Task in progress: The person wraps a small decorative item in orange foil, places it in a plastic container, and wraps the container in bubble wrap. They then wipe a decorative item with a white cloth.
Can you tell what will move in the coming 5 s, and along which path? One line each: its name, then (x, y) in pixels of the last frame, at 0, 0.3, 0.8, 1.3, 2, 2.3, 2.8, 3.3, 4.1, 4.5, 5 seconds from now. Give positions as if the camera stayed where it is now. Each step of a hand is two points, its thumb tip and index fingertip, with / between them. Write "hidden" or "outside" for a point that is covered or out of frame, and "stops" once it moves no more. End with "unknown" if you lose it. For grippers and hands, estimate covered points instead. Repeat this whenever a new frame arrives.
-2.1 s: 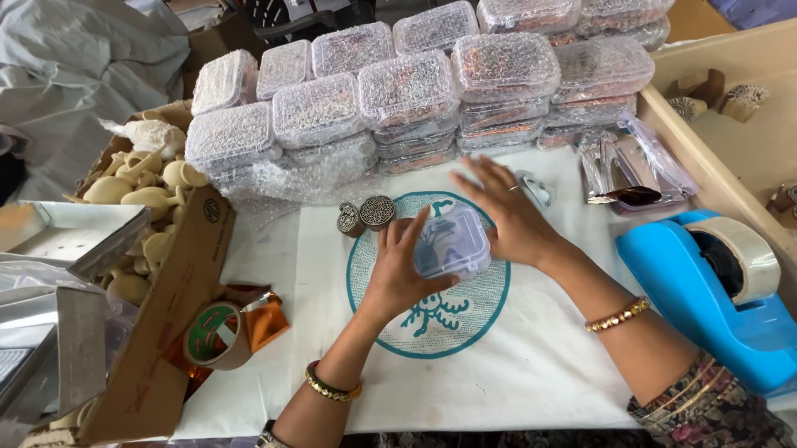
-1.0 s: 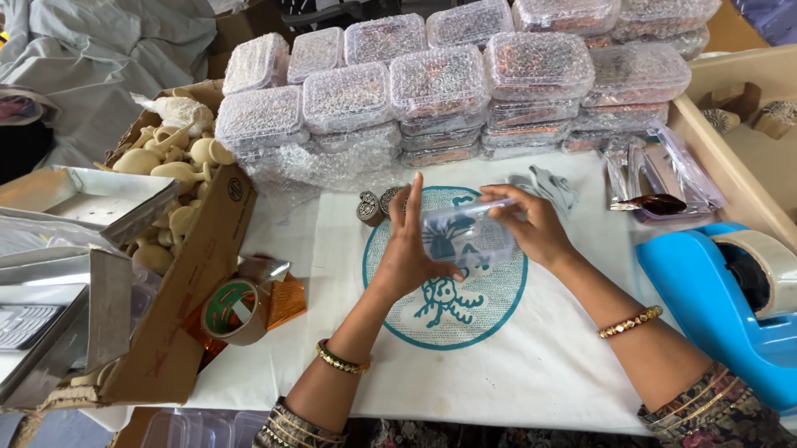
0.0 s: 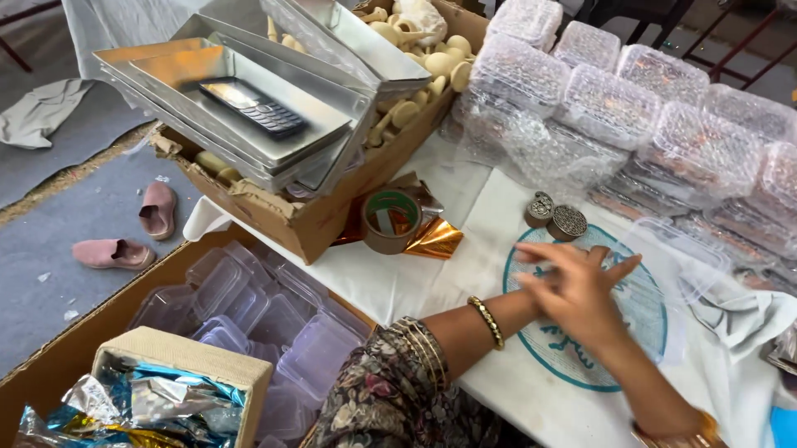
orange foil sheet: (433, 238) (438, 237) (461, 223) (613, 260) (649, 298) (659, 259) (638, 276) (634, 281) (654, 265) (653, 265) (667, 257)
left hand: (609, 311)/(638, 266) (621, 334)/(651, 265) (621, 314)/(650, 268) (614, 346)/(650, 294) (636, 291)/(632, 283) (630, 268)/(634, 249) (613, 247)/(606, 220) (608, 245)/(603, 238) (618, 250)/(636, 242) (625, 267)/(644, 245) (626, 263)/(639, 254)
right hand: (522, 279)/(521, 246) (444, 245)/(446, 211) (473, 231)/(471, 202) (667, 232)/(681, 205) (674, 274)/(698, 249) (669, 292)/(709, 245) (683, 280)/(702, 272) (682, 285)/(699, 292) (671, 286)/(682, 275) (667, 286)/(686, 277) (678, 292)/(709, 262)

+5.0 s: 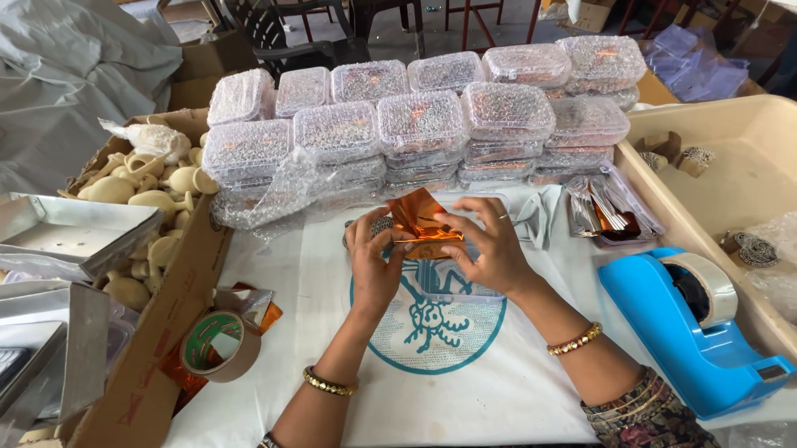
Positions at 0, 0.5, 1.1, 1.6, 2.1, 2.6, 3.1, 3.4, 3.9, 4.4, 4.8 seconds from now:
orange foil sheet: (423, 225) (438, 238) (446, 232) (447, 241) (451, 231) (440, 242) (445, 254) (446, 270) (453, 270) (433, 281) (416, 290)
left hand: (407, 246)/(408, 235) (416, 253)/(420, 242) (424, 251)/(420, 249) (433, 262)/(428, 259) (414, 260)/(422, 239) (424, 265)/(432, 257) (438, 283)/(444, 277) (446, 276)/(442, 277) (446, 278)/(442, 277) (457, 293)/(450, 266) (455, 295)/(454, 267)
right hand: (445, 248)/(439, 217) (464, 244)/(472, 244) (463, 246)/(475, 234) (460, 265)/(464, 254) (468, 250)/(470, 245) (465, 263)/(464, 253) (476, 272)/(466, 267) (471, 280)/(467, 269) (476, 295)/(468, 269) (421, 260)/(411, 247) (377, 249)/(370, 217)

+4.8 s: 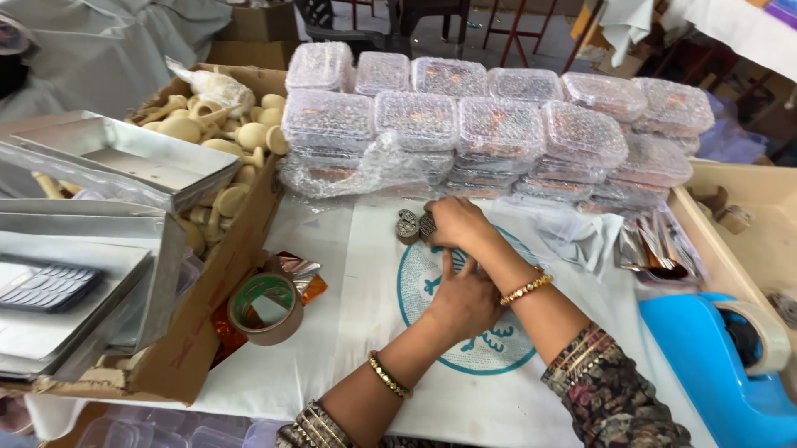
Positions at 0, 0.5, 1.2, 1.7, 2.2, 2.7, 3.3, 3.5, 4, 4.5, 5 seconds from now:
clear plastic container lid: (529, 221) (529, 221) (529, 221) (529, 221) (529, 221) (529, 221) (529, 221) (537, 222) (516, 283) (503, 272) (502, 270)
orange foil sheet: (550, 281) (530, 288) (542, 256) (510, 290) (483, 277) (503, 281) (503, 281) (503, 281) (530, 289) (520, 278) (515, 283)
round carved wooden stamp: (430, 225) (529, 267) (531, 282) (532, 290) (532, 290) (532, 290) (532, 290) (532, 290) (538, 284) (531, 274) (531, 275)
small paisley carved wooden stamp: (407, 227) (407, 227) (407, 227) (407, 227) (424, 208) (501, 274) (501, 271) (497, 273) (498, 279) (488, 270) (491, 270)
bubble wrap sheet: (361, 171) (361, 171) (361, 171) (361, 171) (361, 171) (361, 171) (361, 171) (361, 171) (361, 171) (361, 171) (363, 186)
left hand: (507, 304)/(507, 276) (510, 304)/(509, 278) (509, 302)/(501, 278) (494, 279)/(490, 260) (494, 278)/(491, 255) (478, 254)/(482, 246) (478, 254)/(477, 243) (477, 248)/(473, 222) (487, 283)/(481, 274) (491, 309)/(497, 248) (372, 202)/(382, 172)
right hand: (432, 246)/(428, 214) (529, 290)/(514, 246) (535, 307)/(522, 267) (444, 250)/(434, 228) (422, 227)/(411, 194) (503, 295)/(490, 257) (503, 297)/(498, 254) (536, 254)/(549, 216) (536, 336)/(528, 297) (527, 316)/(505, 257) (503, 316)/(498, 256)

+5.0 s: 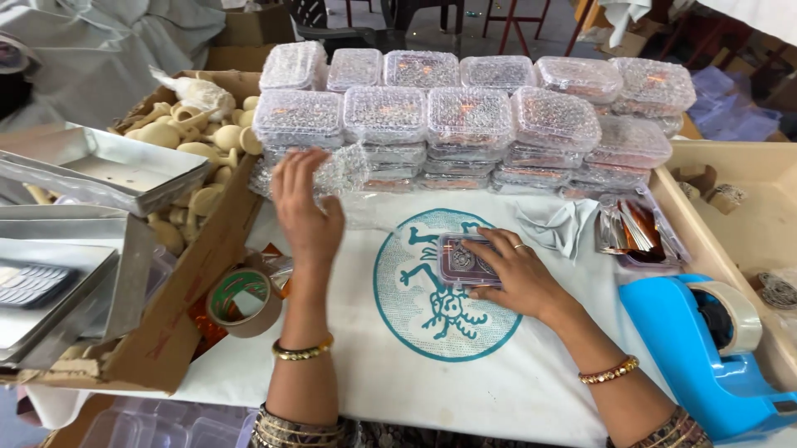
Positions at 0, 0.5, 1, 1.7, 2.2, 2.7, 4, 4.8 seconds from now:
clear plastic container base: (471, 264) (497, 245) (498, 242) (503, 244) (508, 244) (508, 244) (539, 221) (428, 295)
clear plastic container lid: (471, 256) (496, 237) (497, 234) (502, 236) (509, 235) (509, 235) (539, 213) (426, 289)
orange foil sheet: (468, 268) (499, 252) (499, 250) (501, 251) (504, 250) (504, 250) (534, 223) (426, 299)
small paisley carved wooden stamp: (460, 258) (489, 233) (490, 230) hidden hidden hidden hidden (423, 294)
bubble wrap sheet: (326, 180) (373, 228) (383, 226) (412, 296) (379, 295) (392, 331) (415, 289) (412, 300)
left hand: (326, 195)/(332, 165) (402, 307)/(393, 247) (375, 246)/(381, 207) (392, 316)/(402, 301) (403, 333)/(418, 310) (435, 445)/(433, 386) (427, 351)/(432, 297) (385, 352)/(393, 334)
right hand: (471, 302)/(464, 243) (493, 277)/(501, 222) (491, 281)/(483, 233) (497, 280)/(489, 232) (429, 289)/(409, 265) (393, 316)/(378, 269) (521, 257)/(520, 198) (440, 336)/(403, 287)

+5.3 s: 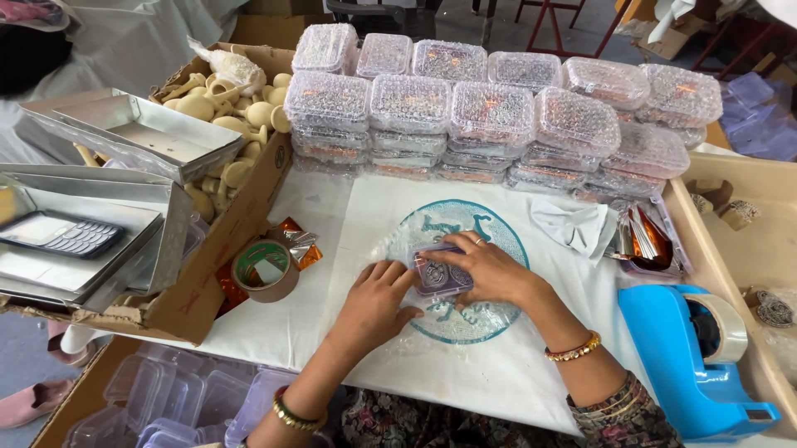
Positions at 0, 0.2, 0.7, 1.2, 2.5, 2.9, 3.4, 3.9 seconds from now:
clear plastic container base: (446, 273) (464, 263) (483, 242) (444, 279) (431, 266) stops
clear plastic container lid: (445, 266) (464, 256) (483, 236) (441, 272) (431, 274) stops
orange foil sheet: (443, 276) (461, 266) (481, 246) (447, 288) (430, 256) stops
small paisley carved wooden stamp: (435, 273) (454, 261) (476, 237) hidden hidden hidden hidden hidden
bubble wrap sheet: (430, 280) (440, 280) (440, 265) (434, 283) (435, 284) (436, 288) (434, 291) (429, 293)
left hand: (419, 311)/(416, 283) (424, 310)/(428, 257) (420, 289)/(428, 251) (397, 276)/(427, 222) (406, 231)/(406, 218) (414, 229)/(412, 226) (412, 242)/(420, 232) (418, 258)/(433, 252)
right hand: (462, 316)/(419, 256) (479, 304)/(436, 244) (497, 277)/(471, 223) (471, 301)/(441, 257) (437, 243)/(445, 190) (436, 245)/(443, 228) (449, 244)/(447, 242) (440, 283)/(439, 263)

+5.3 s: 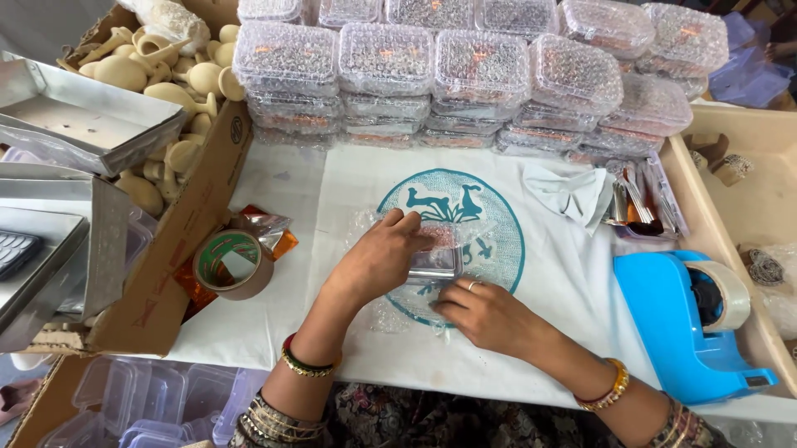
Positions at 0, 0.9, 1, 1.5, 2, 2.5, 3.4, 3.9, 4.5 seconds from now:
orange foil sheet: (431, 238) (431, 239) (433, 240) (428, 239) (437, 240) hidden hidden hidden (415, 248)
left hand: (404, 255)/(432, 244) (418, 256)/(428, 244) (418, 257)/(429, 244) (409, 272)/(428, 248) (413, 264)/(430, 245) (425, 279)/(428, 251) (420, 250)/(427, 221) (405, 261)/(419, 189) (390, 297)/(391, 293)
right hand: (445, 329)/(437, 310) (439, 363)/(434, 316) (444, 338)/(442, 317) (440, 256)/(441, 244) (441, 309)/(433, 298) (426, 267)/(440, 249) (425, 274)/(431, 251) (426, 279)/(401, 257) (427, 278)/(401, 259)

